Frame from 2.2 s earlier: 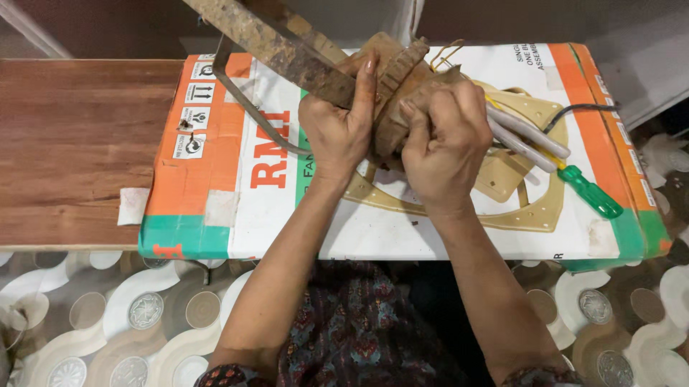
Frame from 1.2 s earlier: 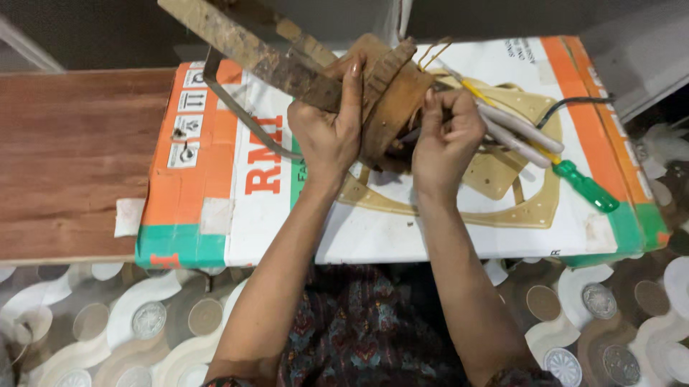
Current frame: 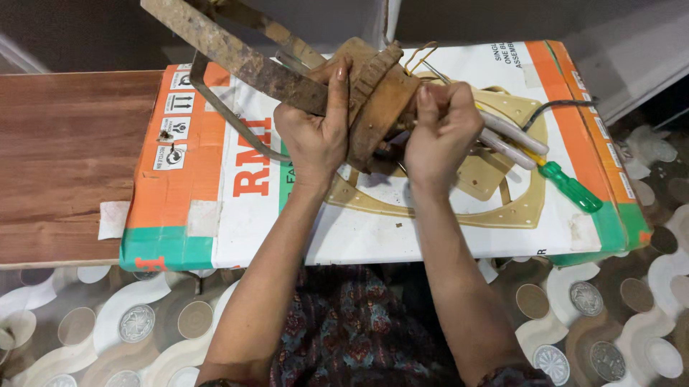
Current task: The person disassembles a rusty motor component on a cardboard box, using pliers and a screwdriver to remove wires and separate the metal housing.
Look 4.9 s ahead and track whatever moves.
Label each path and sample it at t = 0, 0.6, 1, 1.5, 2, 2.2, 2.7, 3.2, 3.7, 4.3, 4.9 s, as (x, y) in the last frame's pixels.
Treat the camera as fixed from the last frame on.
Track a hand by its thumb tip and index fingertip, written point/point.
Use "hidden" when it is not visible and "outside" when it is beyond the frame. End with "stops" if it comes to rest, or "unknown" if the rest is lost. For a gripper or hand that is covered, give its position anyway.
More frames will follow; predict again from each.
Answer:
blue-handled pliers: hidden hidden hidden (442, 136) (442, 136) (442, 136) (442, 136) (442, 136) (442, 136) (412, 163) (427, 151)
right hand: (423, 88)/(424, 102) (422, 89)/(424, 100) (420, 94)/(423, 105) (404, 155)/(403, 144) (391, 139)/(391, 138) (393, 139)/(395, 141) (376, 160)/(378, 153) (394, 143)/(397, 142) (386, 152)/(382, 145) (451, 140)/(482, 100) (482, 160)/(466, 146)

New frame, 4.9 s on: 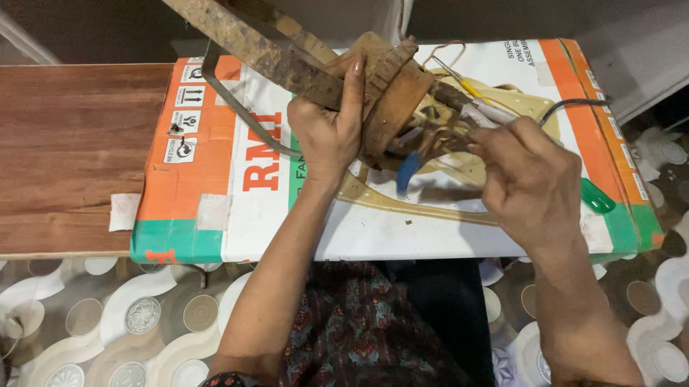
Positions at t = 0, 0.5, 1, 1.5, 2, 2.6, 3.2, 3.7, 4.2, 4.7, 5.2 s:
blue-handled pliers: (439, 146) (458, 114) (465, 87) (454, 96) (431, 100) (428, 92) (437, 83) (430, 78) (418, 78) (393, 83) (386, 102)
left hand: (355, 68)/(357, 55) (356, 68)/(357, 56) (357, 96)/(341, 76) (422, 140)/(415, 106) (418, 121)/(408, 115) (415, 127)/(407, 115) (419, 121)/(414, 37) (402, 117)/(423, 46) (398, 124)/(396, 104) (367, 147)/(357, 133) (389, 98)/(348, 43)
right hand: (495, 156)/(479, 142) (454, 121)/(478, 104) (421, 113)/(447, 101) (413, 117)/(446, 105) (496, 81)/(495, 75) (447, 46)/(439, 64) (426, 71)/(493, 31) (409, 78)/(472, 23) (382, 80)/(451, 5) (358, 95)/(405, 31) (332, 116)/(399, 31)

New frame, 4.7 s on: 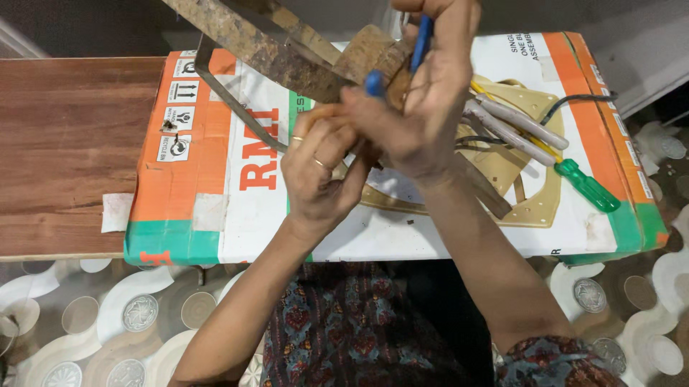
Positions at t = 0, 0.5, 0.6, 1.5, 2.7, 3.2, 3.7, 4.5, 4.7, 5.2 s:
blue-handled pliers: (396, 77) (390, 99) (371, 118) (367, 107) (457, 84) (445, 87) (442, 86) (390, 118) (363, 147) (460, 88)
left hand: (367, 145)/(357, 131) (391, 93)/(346, 34) (382, 88)/(358, 27) (354, 68)/(359, 64) (354, 69)/(362, 54) (358, 68)/(364, 48) stops
right hand: (358, 90)/(410, 20) (330, 114)/(403, 20) (309, 136)/(368, 49) (296, 131)/(352, 50) (518, 45)/(499, 25) (470, 44)/(478, 34) (441, 57)/(495, 2) (352, 135)/(427, 50) (313, 179)/(396, 58) (523, 53)/(507, 43)

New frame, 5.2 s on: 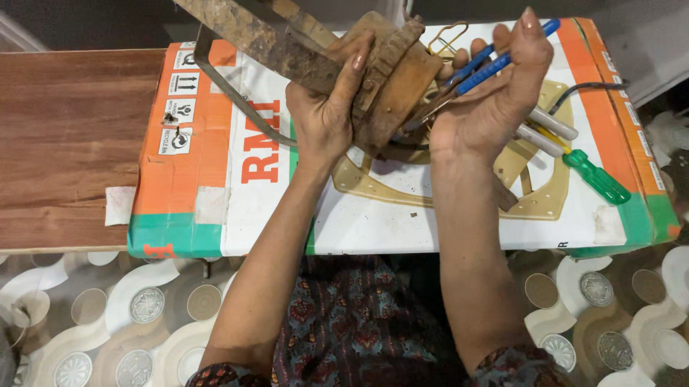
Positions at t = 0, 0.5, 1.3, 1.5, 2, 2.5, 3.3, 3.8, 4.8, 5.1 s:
blue-handled pliers: (465, 80) (453, 80) (454, 83) (445, 71) (411, 103) (395, 129) (355, 178) (473, 91) (458, 76) (458, 80)
right hand: (533, 42)/(515, 32) (493, 32)/(493, 25) (474, 45)/(504, 17) (412, 71)/outside (354, 154)/(458, 28) (337, 182)/(421, 33) (317, 218)/(328, 176) (523, 68)/(521, 17) (468, 56)/(502, 4) (462, 63)/(494, 13)

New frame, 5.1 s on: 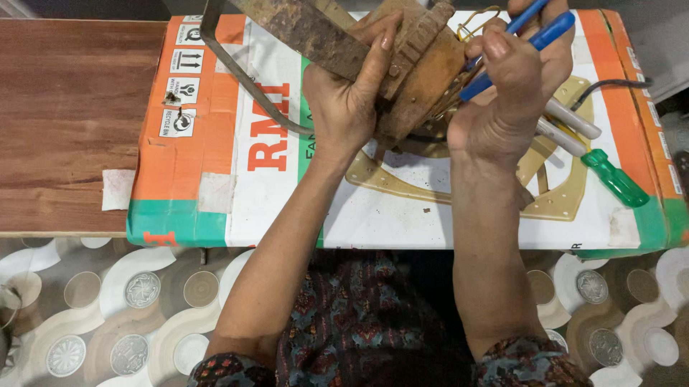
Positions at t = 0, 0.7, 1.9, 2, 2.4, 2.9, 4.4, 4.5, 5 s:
rusty motor with metal bracket legs: (401, 60) (402, 57) (401, 57) (399, 56) (400, 56) (394, 54) (412, 53) (402, 54) (390, 55)
blue-handled pliers: (484, 69) (442, 104) (492, 73) (485, 72) (423, 91) (453, 136) (430, 84) (434, 88) (434, 98)
left hand: (386, 41)/(389, 18) (386, 37)/(390, 15) (383, 42)/(390, 18) (382, 46)/(388, 24) (385, 44)/(389, 19) (372, 44)/(372, 11) (452, 86)/outside (472, 109)/outside (451, 141)/outside
right hand: (492, 50)/outside (371, 164)/(496, 22) (527, 52)/outside (525, 31)/(542, 1) (467, 42)/(514, 5) (558, 30)/(511, 47) outside/(477, 18) outside/(474, 11) outside

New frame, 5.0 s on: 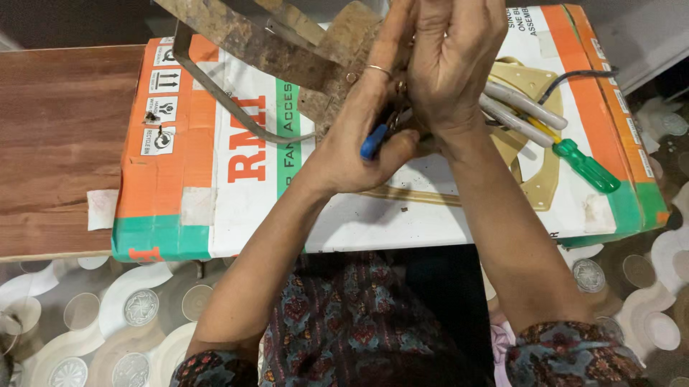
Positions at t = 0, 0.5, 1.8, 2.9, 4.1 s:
rusty motor with metal bracket legs: (351, 68) (357, 68) (360, 79) (365, 67) (366, 73)
blue-handled pliers: (398, 105) (399, 90) (373, 136) (425, 74) (401, 99)
left hand: (418, 145)/(399, 2) (411, 144)/(407, 5) (366, 31)/(403, 65) outside/(450, 6) (366, 41)/(409, 42)
right hand: outside/(436, 9) (314, 121)/outside (299, 165)/(378, 15) outside (328, 123)/(425, 16)

